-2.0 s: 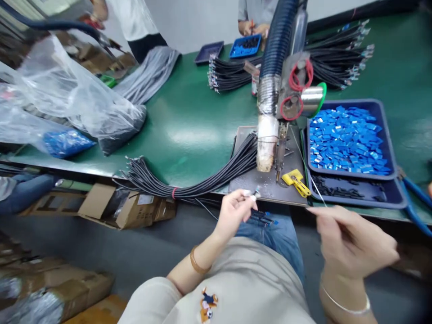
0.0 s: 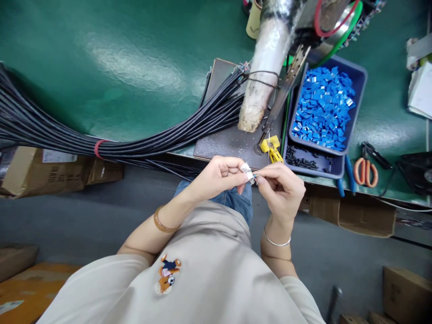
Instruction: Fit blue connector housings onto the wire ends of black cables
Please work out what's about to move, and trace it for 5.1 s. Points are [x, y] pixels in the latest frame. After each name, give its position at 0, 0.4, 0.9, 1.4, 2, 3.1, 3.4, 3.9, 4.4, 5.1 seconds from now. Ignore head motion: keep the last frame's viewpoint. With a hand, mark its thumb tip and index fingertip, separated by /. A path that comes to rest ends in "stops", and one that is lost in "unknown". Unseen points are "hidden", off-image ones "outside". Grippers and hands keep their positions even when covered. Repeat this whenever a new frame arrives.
black cable: [247, 177] [248, 178] [237, 186] [237, 171] [235, 173] [240, 210] [201, 192] [242, 166] [247, 167] [241, 170]
thin metal pick: hidden hidden hidden hidden [275, 134] [315, 150] [300, 106] [290, 153] [271, 144] [273, 143]
left hand: [258, 179]/[247, 184] [258, 181]/[247, 181] [254, 196]/[244, 193] [250, 175]/[243, 179] [252, 175]/[249, 176] [254, 224]/[256, 230] [238, 209]/[241, 219] [251, 167]/[249, 172] [259, 170]/[250, 173] [259, 176]/[253, 175]
right hand: [255, 177]/[253, 176] [256, 178]/[252, 177] [252, 185]/[252, 189] [257, 171]/[256, 175] [279, 167]/[272, 163] [330, 181]/[316, 183] [297, 153]/[297, 155] [293, 165]/[294, 162] [263, 166]/[258, 167] [261, 167]/[258, 169]

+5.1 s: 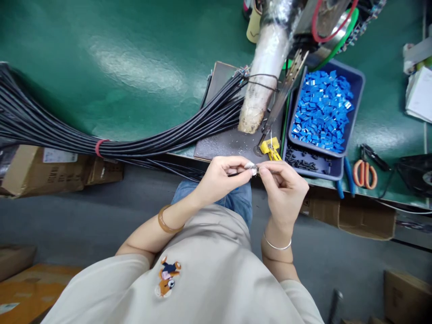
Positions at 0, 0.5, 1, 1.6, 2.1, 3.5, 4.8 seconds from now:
black cable: [240, 171] [239, 176] [245, 167] [244, 165] [246, 168] [246, 169] [247, 177]
left hand: [258, 176]/[253, 176] [251, 181]/[246, 171] [258, 168]/[253, 171] [252, 168]/[244, 163] [255, 172]/[254, 172] [257, 175]/[248, 175] [259, 186]/[246, 183]
right hand: [261, 167]/[258, 170] [257, 175]/[261, 176] [281, 168]/[274, 167] [253, 171]/[253, 172] [265, 170]/[263, 173] [264, 173]/[259, 167] [255, 179]/[253, 180]

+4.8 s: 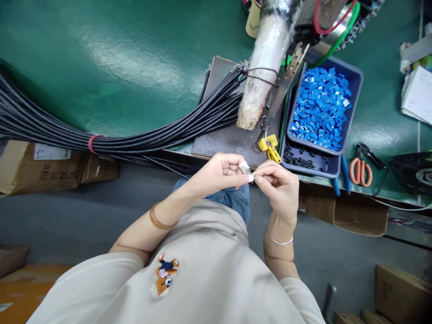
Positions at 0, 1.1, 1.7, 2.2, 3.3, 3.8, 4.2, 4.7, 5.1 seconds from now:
black cable: [246, 175] [236, 184] [236, 162] [241, 161] [241, 163] [243, 156] [245, 152] [246, 148] [245, 147]
blue connector housing: hidden hidden hidden [308, 154] [264, 163] [257, 152] [256, 150] [259, 146] [258, 145]
thin metal pick: hidden [323, 107] [311, 124] [300, 142] [270, 142] [271, 139] [259, 159] [260, 155] [259, 154]
left hand: [258, 183]/[245, 180] [245, 185]/[246, 190] [248, 164]/[246, 166] [253, 166]/[245, 168] [255, 169]/[244, 172] [254, 159]/[245, 163] [254, 156]/[246, 161] [255, 151]/[252, 153] [255, 149]/[251, 152]
right hand: [253, 176]/[251, 177] [329, 146]/[335, 150] [318, 135]/[321, 135] [309, 153]/[319, 159] [271, 165]/[273, 166] [260, 165]/[262, 167] [259, 164]/[261, 169] [260, 159]/[262, 164] [259, 159]/[262, 164]

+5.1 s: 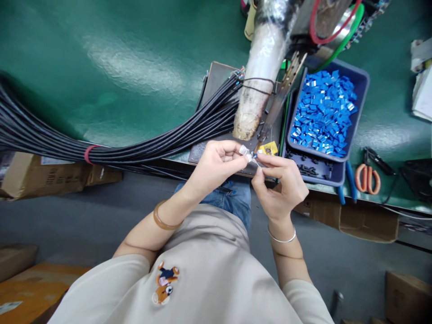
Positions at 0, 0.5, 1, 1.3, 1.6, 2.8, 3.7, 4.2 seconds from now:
black cable: [243, 157] [242, 158] [241, 158] [241, 159] [241, 161] [242, 158] [240, 158] [232, 160]
blue connector housing: [256, 155] [254, 156] [253, 157] [257, 159] [258, 161] [256, 157] [254, 159] [250, 164]
left hand: [253, 159]/[249, 161] [252, 162]/[247, 165] [251, 161]/[247, 164] [255, 163]/[246, 165] [252, 166]/[245, 167] [250, 163]/[245, 164] [250, 162]/[245, 164] [237, 171]/[239, 158]
right hand: [258, 169]/[260, 175] [257, 170]/[259, 177] [257, 170]/[259, 177] [258, 172]/[260, 179] [259, 173]/[261, 179] [259, 168]/[260, 174] [258, 169]/[258, 175] [250, 170]/[247, 173]

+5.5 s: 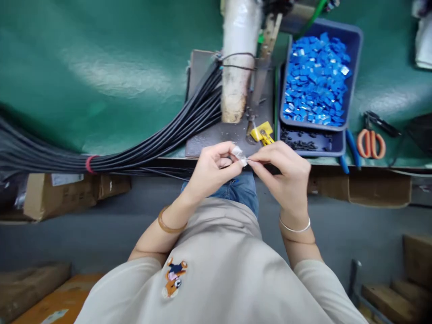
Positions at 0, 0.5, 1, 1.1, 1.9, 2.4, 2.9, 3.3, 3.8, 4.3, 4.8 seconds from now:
black cable: [235, 161] [231, 155] [228, 159] [228, 158] [231, 145] [232, 150] [227, 157] [228, 151] [225, 149] [225, 153] [226, 153]
blue connector housing: hidden [250, 157] [247, 155] [248, 153] [250, 141] [248, 146] [248, 153] [248, 146] stops
thin metal pick: hidden [253, 150] [264, 138] [263, 136] hidden hidden hidden hidden hidden hidden hidden
left hand: [247, 164]/[240, 163] [245, 161]/[240, 159] [246, 160]/[242, 158] [247, 159]/[243, 155] [245, 145]/[240, 146] [247, 151]/[240, 152] [246, 155]/[244, 158] [244, 148]/[244, 153] stops
right hand: [252, 161]/[248, 163] [259, 155]/[255, 161] [253, 158]/[251, 162] [253, 156]/[252, 160] [251, 148]/[251, 153] [253, 151]/[250, 155] [252, 154]/[253, 158] [252, 150]/[253, 156] [251, 146]/[250, 152] [250, 150]/[249, 156] [250, 148]/[250, 153]

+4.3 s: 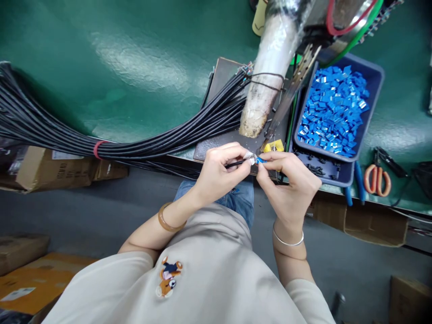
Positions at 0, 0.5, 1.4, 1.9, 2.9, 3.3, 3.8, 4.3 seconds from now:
black cable: [236, 163] [237, 164] [241, 165] [233, 175] [238, 169] [236, 176] stops
blue connector housing: [260, 160] [262, 158] [269, 163] [253, 166] [262, 163] [261, 172] [263, 169] [264, 171]
left hand: [252, 162]/[250, 168] [252, 162]/[253, 166] [251, 166]/[256, 163] [246, 178]/[240, 185] [251, 171]/[247, 179] [254, 176]/[248, 183] [251, 175]/[249, 179] [257, 177]/[252, 183]
right hand: [262, 166]/[260, 172] [263, 164]/[261, 168] [272, 167]/[272, 171] [283, 176]/[290, 178] [257, 175]/[258, 180] [259, 176]/[259, 168] [259, 175]/[256, 176] [262, 175]/[260, 177]

